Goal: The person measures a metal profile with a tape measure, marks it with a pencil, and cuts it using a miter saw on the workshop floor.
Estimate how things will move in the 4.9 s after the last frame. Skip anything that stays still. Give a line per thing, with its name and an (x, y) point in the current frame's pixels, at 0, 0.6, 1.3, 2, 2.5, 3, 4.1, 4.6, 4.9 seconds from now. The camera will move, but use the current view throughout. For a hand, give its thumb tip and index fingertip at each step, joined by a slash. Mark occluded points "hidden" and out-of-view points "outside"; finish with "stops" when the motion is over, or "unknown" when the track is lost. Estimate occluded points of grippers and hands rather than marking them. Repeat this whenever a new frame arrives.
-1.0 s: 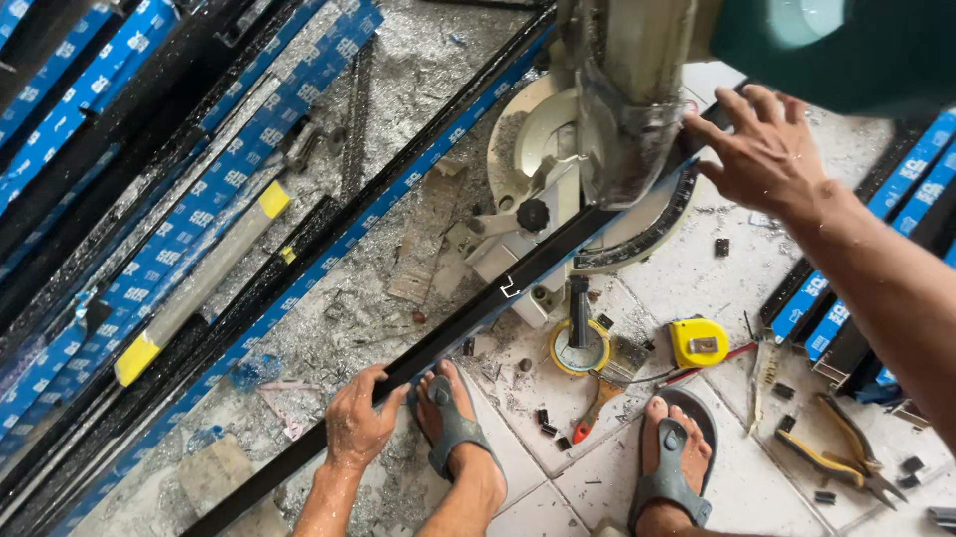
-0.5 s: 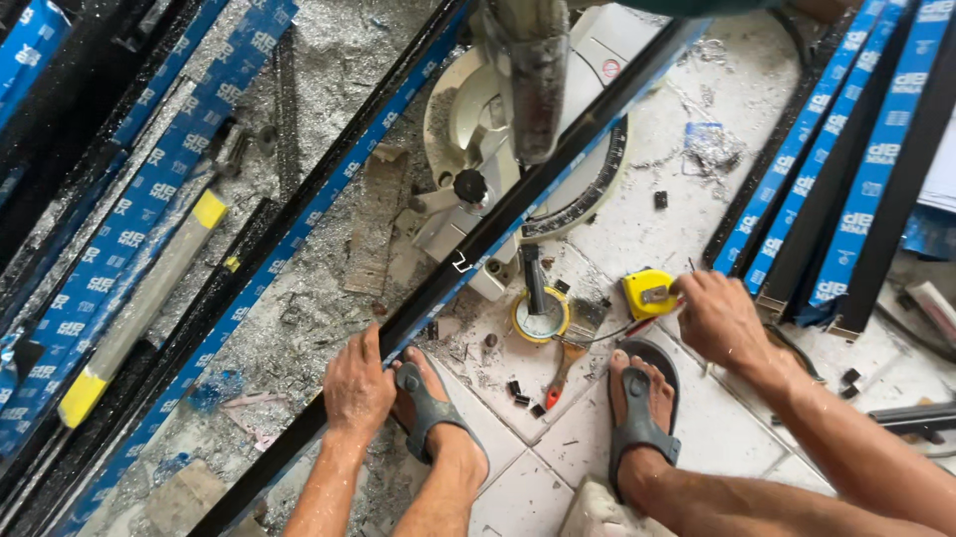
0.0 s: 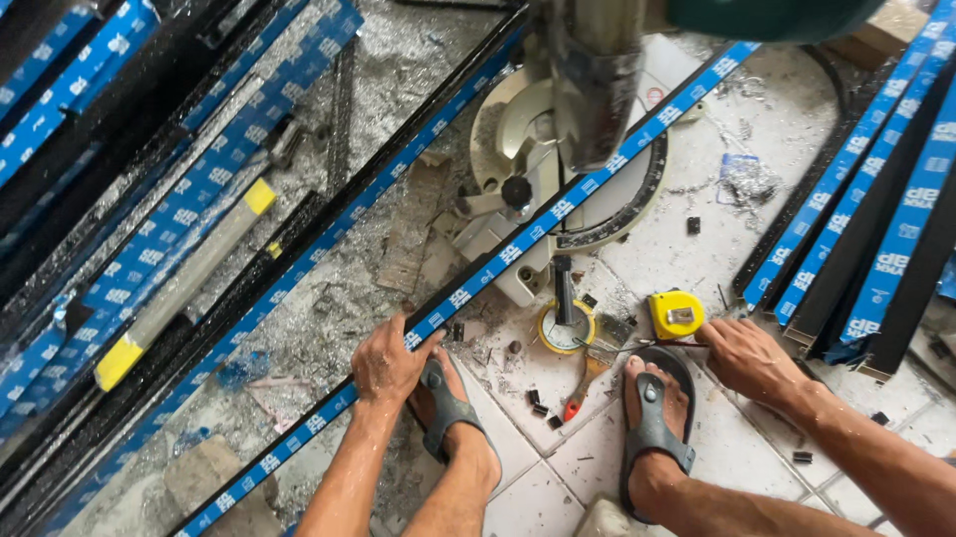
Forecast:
yellow tape measure: (677, 313) (677, 313) (672, 300) (528, 399) (381, 456) (436, 401) (419, 405) stops
red pencil: (684, 345) (692, 340) (673, 309) (555, 351) (626, 244) (698, 136) (542, 259) (524, 235) (527, 239)
left hand: (438, 336)/(403, 317) (452, 350)/(418, 319) (497, 378)/(493, 364) (560, 379)/(557, 351) (409, 402)/(416, 424) (444, 366)/(426, 331) (411, 359)/(398, 335) stops
right hand: (713, 352)/(705, 342) (728, 354)/(719, 352) (665, 334)/(679, 284) (538, 408)/(540, 365) (748, 204)/(747, 182) (650, 168)/(644, 176) (523, 264)/(514, 257) (513, 264)/(512, 257) (513, 263)/(511, 258)

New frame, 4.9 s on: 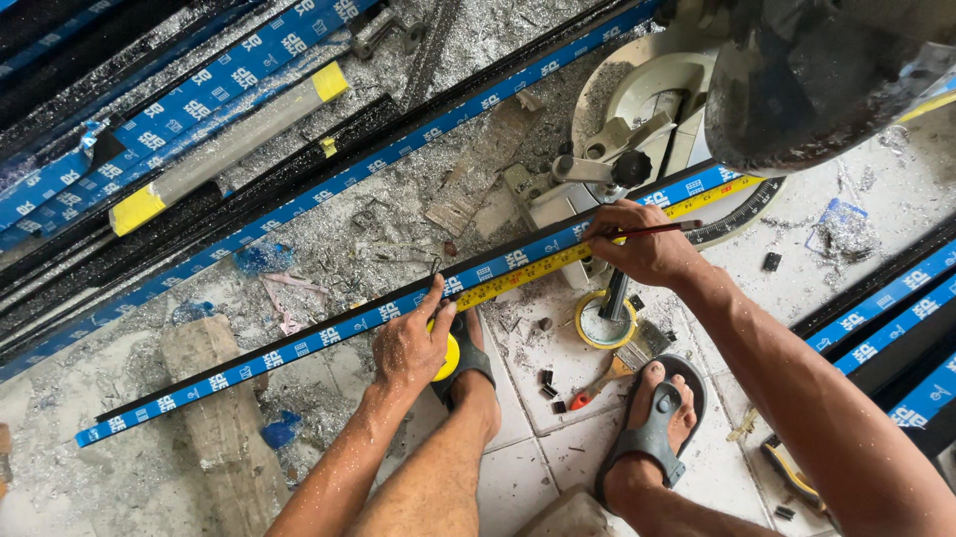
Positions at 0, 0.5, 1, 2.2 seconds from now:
yellow tape measure: (444, 357) (443, 357) (441, 356) (528, 376)
red pencil: (650, 230) (648, 230) (647, 230) (638, 393)
left hand: (448, 308)/(438, 279) (448, 308)/(438, 280) (448, 307)/(437, 281) (559, 330)/(554, 337)
right hand: (588, 245)/(587, 238) (588, 244)/(586, 237) (587, 245)/(585, 237) (582, 390)/(573, 368)

